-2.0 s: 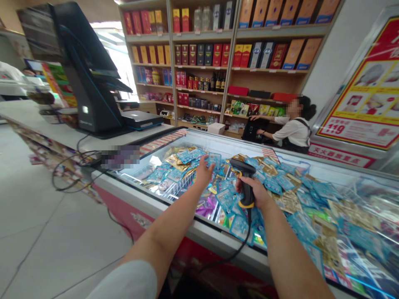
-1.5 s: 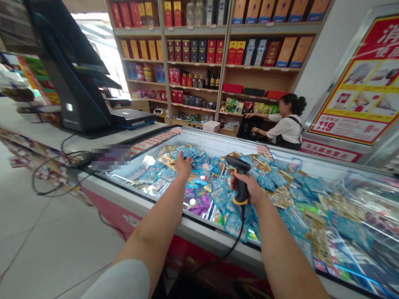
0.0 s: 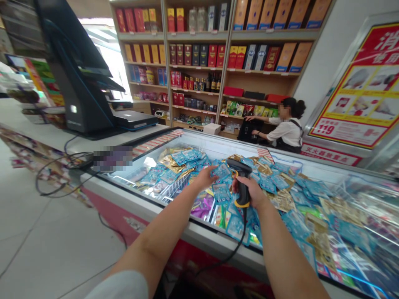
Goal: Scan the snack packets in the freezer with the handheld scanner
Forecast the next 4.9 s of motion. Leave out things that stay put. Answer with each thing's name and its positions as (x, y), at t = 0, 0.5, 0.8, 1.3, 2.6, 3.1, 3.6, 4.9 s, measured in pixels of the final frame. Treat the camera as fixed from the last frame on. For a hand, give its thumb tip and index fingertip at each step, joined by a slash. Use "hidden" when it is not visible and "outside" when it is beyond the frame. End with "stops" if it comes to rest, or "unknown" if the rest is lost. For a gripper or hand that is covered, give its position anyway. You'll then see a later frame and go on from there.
blue snack packet: (221, 172) (213, 165) (213, 164) (212, 164) (201, 157) (189, 156) (192, 155) (192, 155)
left hand: (218, 177)/(217, 167) (209, 169)/(207, 165) (208, 169)/(206, 165) (209, 169)/(206, 165) (198, 163)/(199, 158) (186, 160)/(180, 155) unknown

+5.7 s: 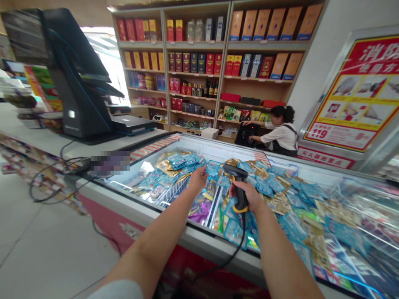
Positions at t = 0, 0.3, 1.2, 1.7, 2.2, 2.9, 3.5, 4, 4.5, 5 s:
black and yellow barcode scanner: (238, 185) (239, 185) (239, 185) (238, 185) (238, 185) (238, 184) (250, 182) (249, 184) (244, 185) (242, 188)
blue snack packet: (213, 170) (213, 170) (212, 170) (185, 158) (180, 159) stops
blue snack packet: hidden hidden hidden hidden hidden hidden hidden (222, 180) (210, 166) (211, 166)
left hand: (207, 174)/(208, 167) (207, 174)/(209, 169) (206, 175)/(207, 171) (187, 162)/(185, 161) (190, 162)/(183, 156) (200, 168)/(199, 162) (222, 185)/(222, 176) (223, 191)/(221, 174) (208, 171)/(204, 165) (204, 169)/(203, 166)
right hand: (234, 182)/(233, 188) (234, 182)/(232, 190) (234, 181)/(232, 189) (234, 181)/(232, 187) (234, 182)/(232, 187) (234, 181)/(232, 185) (245, 179)/(244, 184) (244, 180)/(242, 185) (239, 182)/(238, 187) (237, 185)/(236, 192)

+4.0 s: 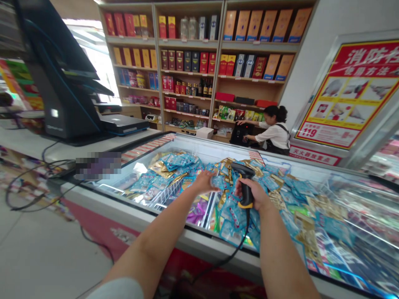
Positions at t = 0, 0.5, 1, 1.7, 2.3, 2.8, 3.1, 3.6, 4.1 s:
black and yellow barcode scanner: (244, 183) (239, 184) (238, 188) (237, 187) (239, 184) (244, 180) (245, 180) (249, 177) (251, 176)
blue snack packet: (218, 180) (205, 167) (206, 166) (205, 165) (180, 157) (170, 157) stops
left hand: (219, 191)/(217, 174) (203, 171)/(199, 166) (199, 169)/(198, 166) (197, 168)/(196, 164) (181, 160)/(178, 156) (182, 164)/(177, 158) (183, 164)/(178, 158) (222, 169)/(221, 168) (222, 169)/(220, 164)
right hand: (240, 179)/(238, 185) (234, 181)/(233, 187) (232, 184)/(231, 191) (232, 184)/(231, 191) (234, 180)/(233, 187) (241, 177)/(238, 178) (242, 177)/(239, 178) (247, 174)/(244, 174) (250, 173)/(247, 172)

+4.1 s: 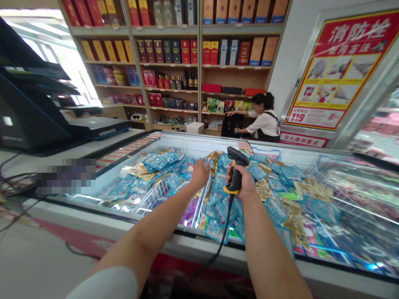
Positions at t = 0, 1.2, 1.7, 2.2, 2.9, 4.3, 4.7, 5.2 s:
black and yellow barcode scanner: (236, 169) (230, 172) (230, 172) (229, 172) (226, 174) (219, 181) stops
blue snack packet: (204, 165) (168, 160) (162, 160) (156, 161) stops
blue snack packet: hidden hidden hidden hidden (199, 161) (191, 159) (190, 162) (198, 162)
left hand: (208, 164)/(207, 160) (166, 154)/(163, 150) unknown
right hand: (234, 165)/(232, 165) (227, 168)/(225, 169) (227, 168)/(225, 168) (225, 168)/(223, 170) (221, 170)/(220, 175) (214, 176)/(212, 182) stops

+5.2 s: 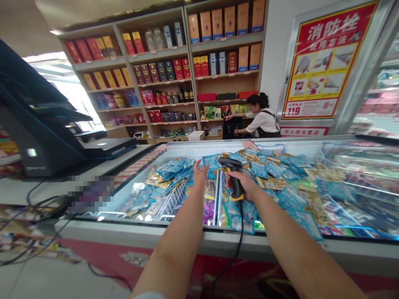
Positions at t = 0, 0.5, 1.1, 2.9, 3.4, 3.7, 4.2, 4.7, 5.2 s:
black and yellow barcode scanner: (234, 176) (236, 175) (236, 175) (236, 174) (235, 175) (249, 166) (246, 169) (238, 178) (239, 175)
blue snack packet: (211, 162) (214, 162) (217, 162) (168, 170) stops
gold snack packet: hidden hidden hidden hidden (218, 166) (221, 165) (211, 163) (215, 159) (213, 160)
left hand: (208, 164)/(201, 161) (213, 165)/(208, 163) (214, 166)/(209, 165) unknown
right hand: (228, 173)/(228, 181) (229, 172)/(230, 180) (230, 172)/(230, 181) (231, 171)/(229, 176) (230, 170)/(230, 177) (245, 164)/(243, 165) (241, 166)/(240, 170) (231, 174)/(232, 182) (233, 172)/(233, 179)

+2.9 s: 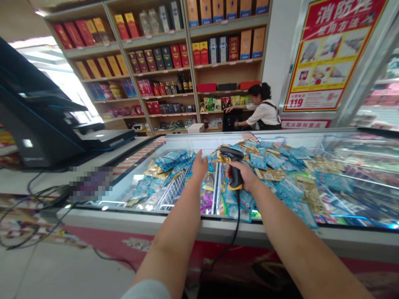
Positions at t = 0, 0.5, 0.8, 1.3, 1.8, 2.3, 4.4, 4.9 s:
black and yellow barcode scanner: (234, 165) (234, 166) (248, 157) (244, 160) (236, 169) (237, 167) stops
gold snack packet: hidden (217, 158) (220, 157) (209, 155) (213, 151) (212, 152) (164, 159) (163, 157)
right hand: (229, 162)/(228, 167) (229, 162)/(228, 169) (244, 155)/(242, 156) (240, 158)/(239, 162) (230, 165)/(230, 174) (232, 163)/(231, 171) stops

